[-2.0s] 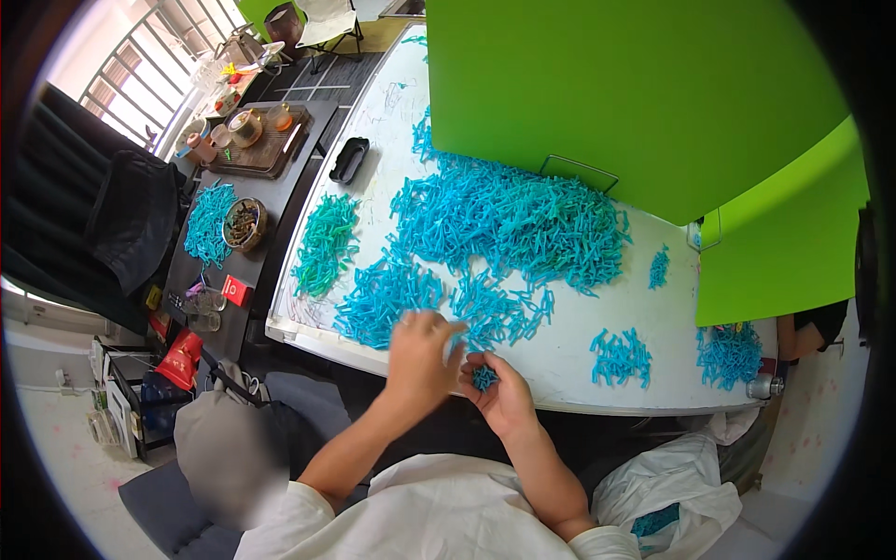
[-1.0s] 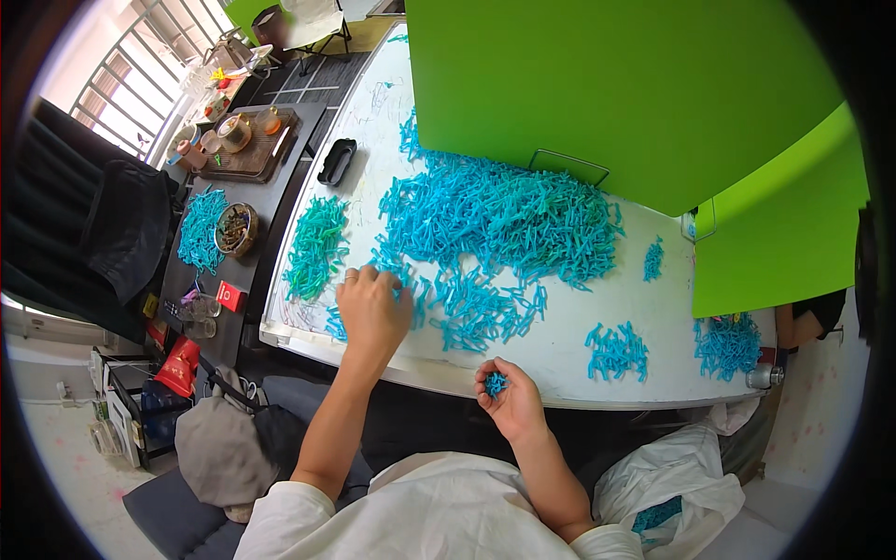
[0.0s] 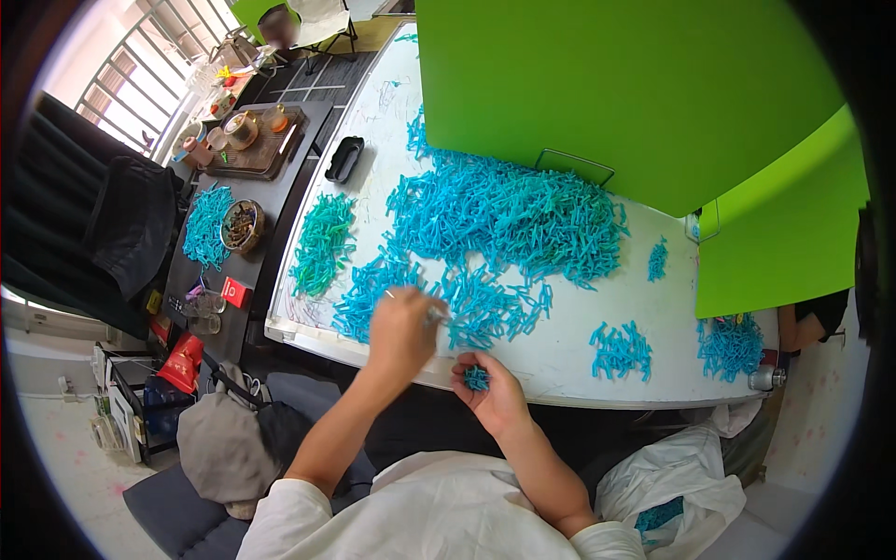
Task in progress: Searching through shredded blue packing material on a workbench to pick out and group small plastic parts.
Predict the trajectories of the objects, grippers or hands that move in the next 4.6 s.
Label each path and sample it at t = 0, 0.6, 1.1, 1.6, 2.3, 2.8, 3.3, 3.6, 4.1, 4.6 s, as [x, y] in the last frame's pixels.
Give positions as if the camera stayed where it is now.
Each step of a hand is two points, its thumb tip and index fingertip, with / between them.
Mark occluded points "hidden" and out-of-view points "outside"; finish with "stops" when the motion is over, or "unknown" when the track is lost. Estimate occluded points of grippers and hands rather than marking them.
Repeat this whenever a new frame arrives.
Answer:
bunch of small blue plastic parts: [476, 378] [491, 388] [497, 390] [497, 390] [497, 391] [498, 390] [497, 390] [496, 389] [504, 389] [506, 388]
left hand: [447, 326]/[446, 314] [466, 304]/[462, 299] [391, 293]/[386, 276] [419, 330]/[414, 324] [420, 328]/[416, 323] [460, 343]/[456, 339] [420, 300]/[423, 287] [424, 299]/[431, 286] [434, 332]/[439, 319] [440, 330]/[447, 310]
right hand: [486, 351]/[468, 357] [497, 364]/[482, 372] [503, 367]/[490, 376] unknown

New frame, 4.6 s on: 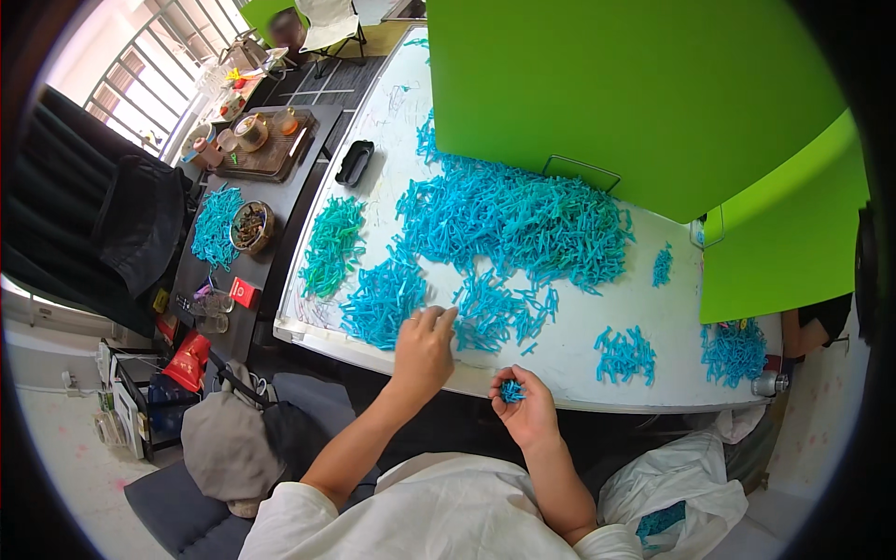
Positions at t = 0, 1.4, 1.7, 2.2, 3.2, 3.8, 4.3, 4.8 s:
left hand: [448, 332]/[455, 312] [402, 231]/[413, 221] [409, 228]/[415, 219] [407, 227]/[410, 217] [404, 238]/[411, 234] [402, 230]/[404, 227] [401, 241]/[398, 233] [402, 244]/[404, 237]
right hand: [520, 368]/[506, 377] [521, 371]/[509, 379] [519, 371]/[505, 379] [516, 370]/[502, 379] [507, 350]/[499, 364] [506, 355]/[499, 368] stops

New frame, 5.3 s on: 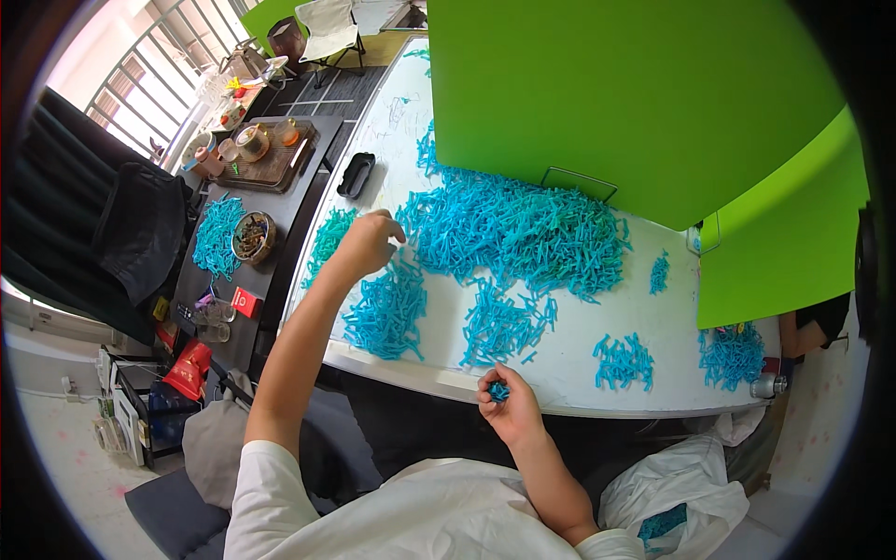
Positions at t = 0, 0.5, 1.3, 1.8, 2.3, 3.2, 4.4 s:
bunch of small blue plastic parts: [498, 392] [488, 391] [505, 412] [509, 408] [522, 401] stops
left hand: [392, 247]/[402, 239] [442, 334]/[450, 326] [488, 392]/[484, 382] [484, 387]/[482, 383] [456, 349]/[454, 343] [483, 370]/[490, 373] [493, 380]/[496, 379]
right hand: [501, 366]/[494, 379] [492, 366]/[481, 375] [504, 383]/[493, 386] [503, 381]/[494, 380] [523, 379]/[518, 379] [507, 388]/[503, 387] [500, 391]/[507, 392]

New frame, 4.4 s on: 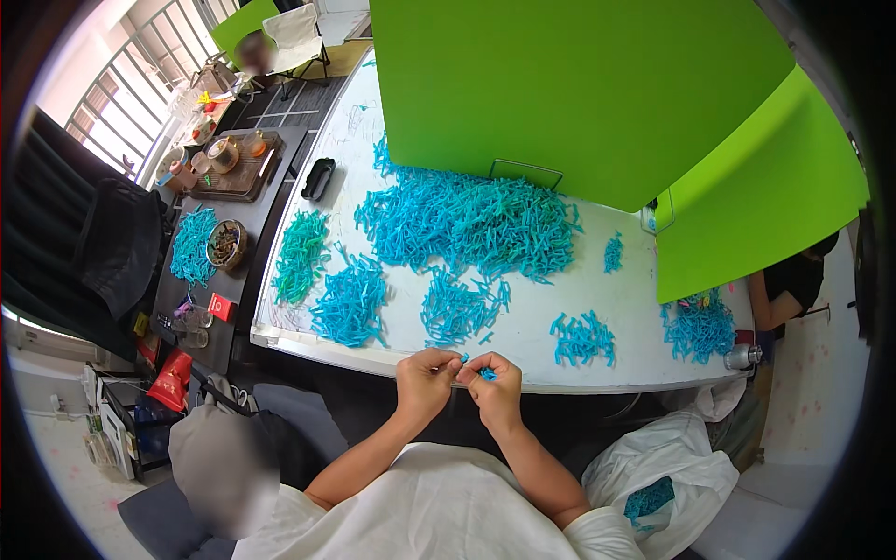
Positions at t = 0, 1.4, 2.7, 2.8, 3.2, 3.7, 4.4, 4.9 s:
bunch of small blue plastic parts: [486, 374] [500, 370] [500, 375] [506, 367] [512, 361] [505, 365] [487, 360] [485, 362]
left hand: [453, 362]/[456, 360] [479, 356]/[489, 349] [480, 349]/[478, 350] [478, 352]/[476, 353] [415, 326]/[415, 321] [454, 318]/[443, 314] [449, 339]/[453, 345] [457, 352]/[457, 354]
right hand: [460, 370]/[467, 371] [481, 370]/[478, 366] [503, 355]/[492, 352] [493, 358]/[486, 354] [503, 348]/[494, 344] [495, 357]/[488, 351] [468, 353]/[469, 352] [465, 362]/[469, 360]

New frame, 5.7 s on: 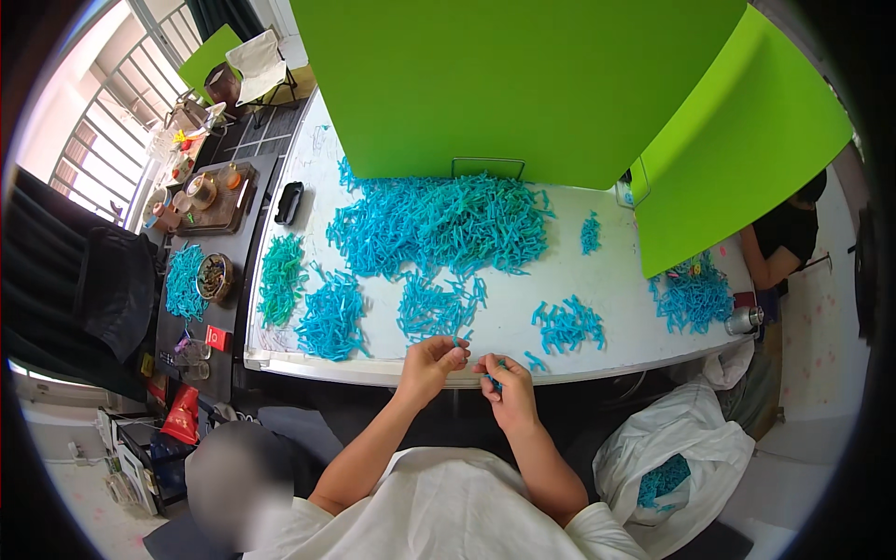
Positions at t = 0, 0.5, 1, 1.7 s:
bunch of small blue plastic parts: [494, 379] [509, 383] [474, 389] [489, 370]
left hand: [461, 349]/[464, 342] [507, 351]/[509, 341] [463, 373]/[462, 367] [420, 329]/[420, 324]
right hand: [494, 356]/[484, 363] [535, 355]/[500, 365] [478, 360]/[461, 370] [473, 367]/[469, 363]

